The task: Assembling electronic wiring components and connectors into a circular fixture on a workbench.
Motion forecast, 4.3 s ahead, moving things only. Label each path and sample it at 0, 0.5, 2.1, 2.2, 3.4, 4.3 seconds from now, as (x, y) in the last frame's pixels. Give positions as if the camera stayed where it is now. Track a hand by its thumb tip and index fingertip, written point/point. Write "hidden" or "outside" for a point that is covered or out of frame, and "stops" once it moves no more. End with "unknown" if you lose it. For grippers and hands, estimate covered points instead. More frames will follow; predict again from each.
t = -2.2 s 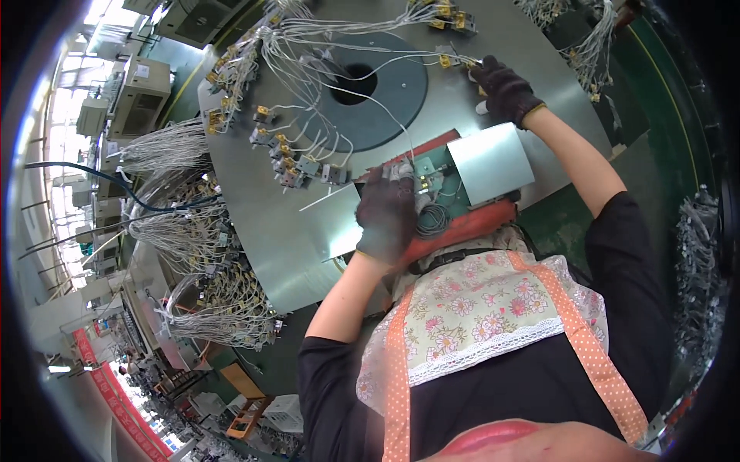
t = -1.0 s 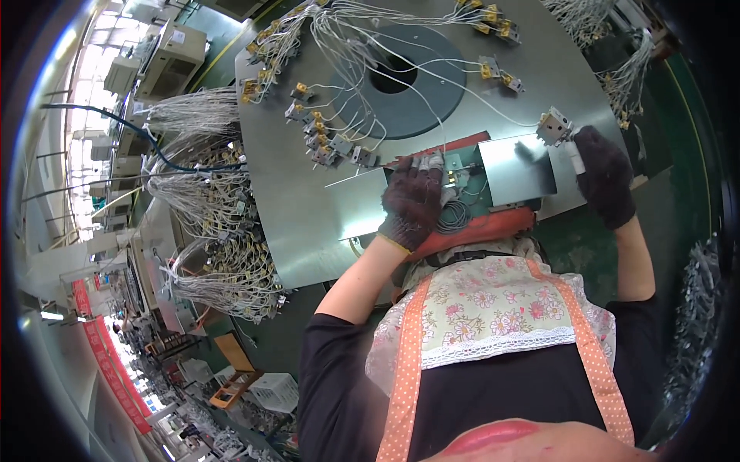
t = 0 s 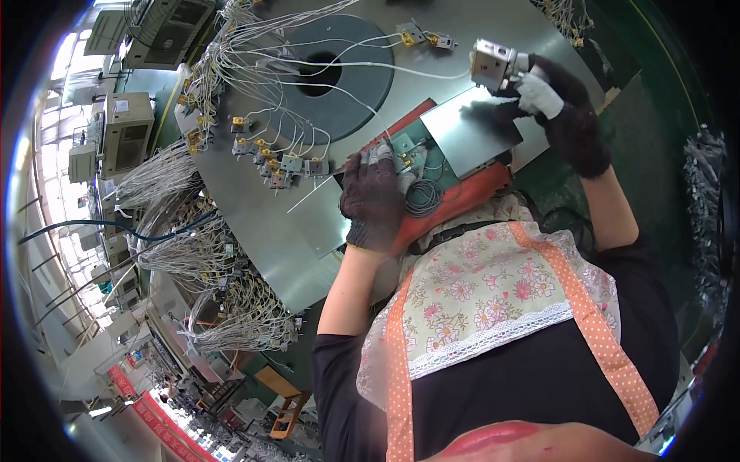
metal thermostat with white capillary lead: (379, 154) (377, 156) (399, 146) (398, 147) (423, 122) hidden
metal thermostat with white capillary lead: (494, 65) (444, 102) (423, 133) (425, 134) (481, 53) (404, 149)
left hand: (408, 172)/(384, 142) (409, 175)/(387, 151) (406, 164)/(401, 156) (406, 161)/(402, 154) (418, 143)/(417, 133) (355, 156)/(340, 141)
right hand: (519, 89)/(512, 92) (475, 141)/(418, 62) (430, 143)/(412, 122) (432, 147)/(415, 120) (466, 95)/(456, 73) (422, 160)/(387, 134)

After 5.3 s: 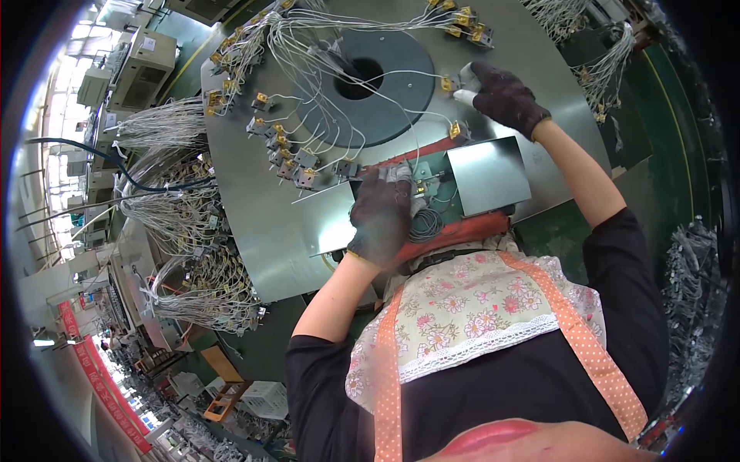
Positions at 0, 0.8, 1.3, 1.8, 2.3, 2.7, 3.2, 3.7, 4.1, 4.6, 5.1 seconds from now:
metal thermostat with white capillary lead: (398, 176) (397, 175) (393, 176) (389, 174) (388, 173) (388, 171) (400, 171) (411, 171) (415, 170) (421, 169) (428, 168)
metal thermostat with white capillary lead: (459, 129) (527, 110) (544, 114) (495, 130) (500, 136) (501, 113) (456, 145) (438, 189) (446, 170) (454, 162) (537, 99)
left hand: (413, 194)/(405, 167) (419, 196)/(406, 165) (420, 197)/(408, 165) (412, 195)/(402, 163) (413, 196)/(402, 163) (413, 194)/(402, 161) (418, 201)/(409, 166) (430, 187)/(420, 176) (440, 192)/(424, 166) (438, 179)/(435, 168) (440, 189)/(433, 165)
right hand: (463, 98)/(462, 72) (519, 84)/(508, 67) (577, 152)/(580, 127) (511, 165)/(512, 153) (517, 156)/(516, 183) (525, 142)/(483, 117) (469, 169)/(440, 142) (444, 206)/(429, 182) (453, 189)/(441, 161) (461, 178)/(443, 149) (503, 127)/(502, 92)

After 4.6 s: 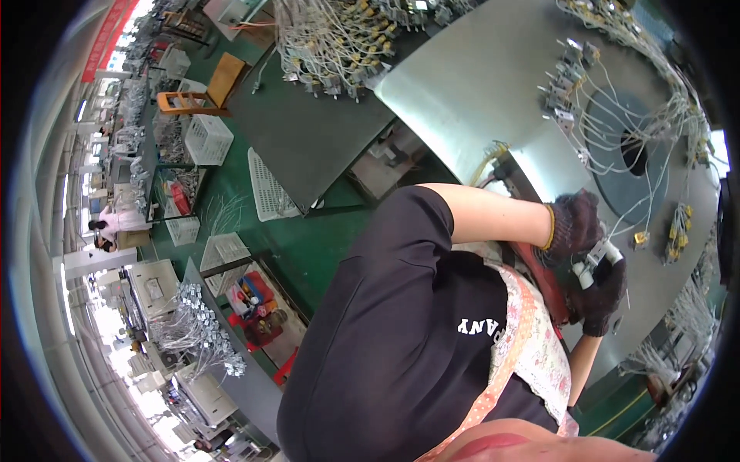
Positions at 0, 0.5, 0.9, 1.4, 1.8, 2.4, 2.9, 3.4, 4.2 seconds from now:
metal thermostat with white capillary lead: (591, 230) (600, 239) (596, 217) (591, 190) (585, 169) stops
metal thermostat with white capillary lead: (598, 256) (648, 315) (577, 226) (575, 224) (584, 212) (569, 205) (578, 202) stops
metal thermostat with white capillary lead: (641, 239) (641, 239) (641, 239) (641, 239) (641, 239) (653, 258) (652, 282) (641, 281) (637, 275)
left hand: (571, 241)/(579, 235) (585, 256)/(605, 246) (557, 115)/(563, 112) (587, 173)/(607, 160) (570, 237)/(577, 230) (556, 232)/(568, 214) (559, 225)/(579, 208) (556, 230)/(579, 206) (559, 232)/(579, 206)
right hand: (583, 265)/(604, 244) (627, 291)/(647, 283) (578, 247)/(584, 231) (575, 241)/(583, 219) (563, 238)/(601, 206) (642, 255)/(649, 242) (653, 283)/(652, 270) (632, 297)/(621, 292) (633, 296)/(626, 289)

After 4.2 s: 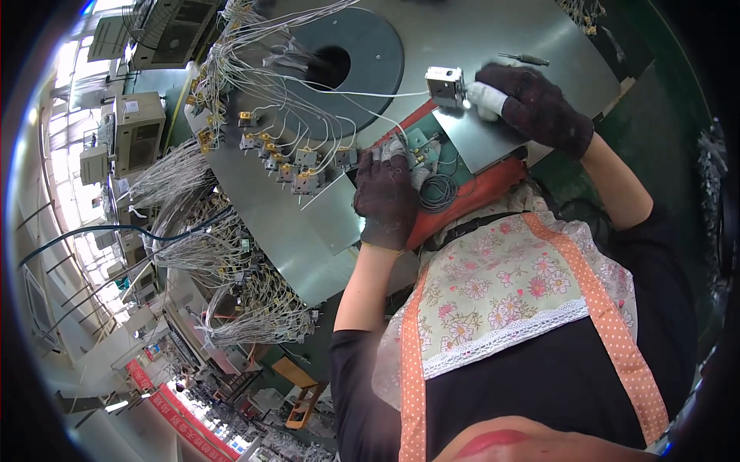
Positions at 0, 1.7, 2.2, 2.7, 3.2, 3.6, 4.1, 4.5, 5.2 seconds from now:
metal thermostat with white capillary lead: (393, 149) (388, 154) (391, 154) (398, 148) (396, 146) (418, 142) (305, 146) (316, 180) (316, 180)
metal thermostat with white capillary lead: (445, 87) (424, 86) (419, 142) (430, 121) (424, 134) (432, 67) (411, 147) (409, 143) (392, 154)
left hand: (425, 169)/(396, 144) (418, 174)/(396, 142) (417, 171)/(403, 149) (427, 165)/(404, 138) (428, 162)/(405, 136) (434, 146)/(409, 118) (325, 153)/(320, 147) (383, 149)/(372, 130) (422, 175)/(412, 144)
right hand: (476, 87)/(471, 94) (420, 116)/(406, 85) (440, 147)/(404, 132) (441, 139)/(424, 104) (443, 149)/(415, 114) (458, 88)/(425, 65) (439, 147)/(419, 146) (436, 150)/(404, 130) (425, 195)/(382, 146)

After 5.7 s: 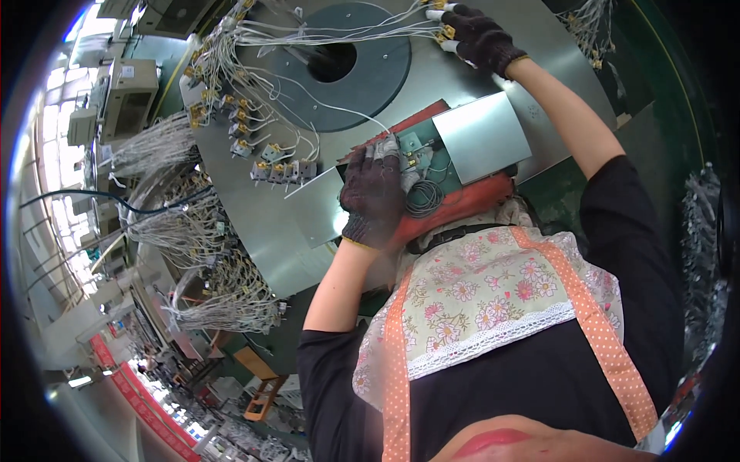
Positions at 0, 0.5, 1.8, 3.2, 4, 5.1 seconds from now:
metal thermostat with white capillary lead: (385, 150) (383, 149) (377, 150) (379, 146) (385, 145) (303, 140)
metal thermostat with white capillary lead: (439, 5) (502, 15) (532, 68) (511, 95) (411, 209) (388, 162)
left hand: (414, 173)/(390, 139) (411, 173)/(388, 138) (405, 174)/(383, 142) (409, 169)/(388, 139) (413, 170)/(403, 142) (320, 154)/(308, 132)
right hand: (445, 38)/(434, 13) outside (546, 84)/(534, 49) (527, 114)/(516, 68) (436, 231)/(408, 170) (424, 158)/(400, 150)

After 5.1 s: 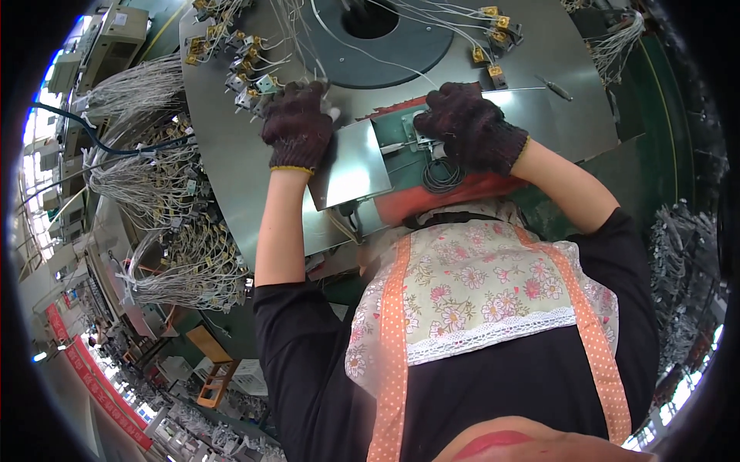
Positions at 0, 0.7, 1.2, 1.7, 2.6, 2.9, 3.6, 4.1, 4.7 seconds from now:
metal thermostat with white capillary lead: (312, 95) (315, 108) (318, 119) stops
metal thermostat with white capillary lead: (425, 129) (419, 128) (401, 118) (403, 121) (399, 119) stops
metal thermostat with white capillary lead: (504, 37) (504, 37) (504, 37) (486, 50) (570, 72) (556, 81) (541, 97) (539, 102) (539, 86)
left hand: (328, 113)/(320, 87) (362, 105)/(334, 79) (411, 150)/(416, 121) (423, 151)/(412, 111) (420, 151)/(410, 110) stops
right hand: (448, 136)/(424, 124) (429, 137)/(410, 99) (425, 156)/(402, 106) (485, 77)/(470, 52) (581, 76)/(560, 71) (560, 120)/(559, 101) (550, 98)/(550, 114) (546, 122)/(526, 119) (546, 108)/(530, 102)

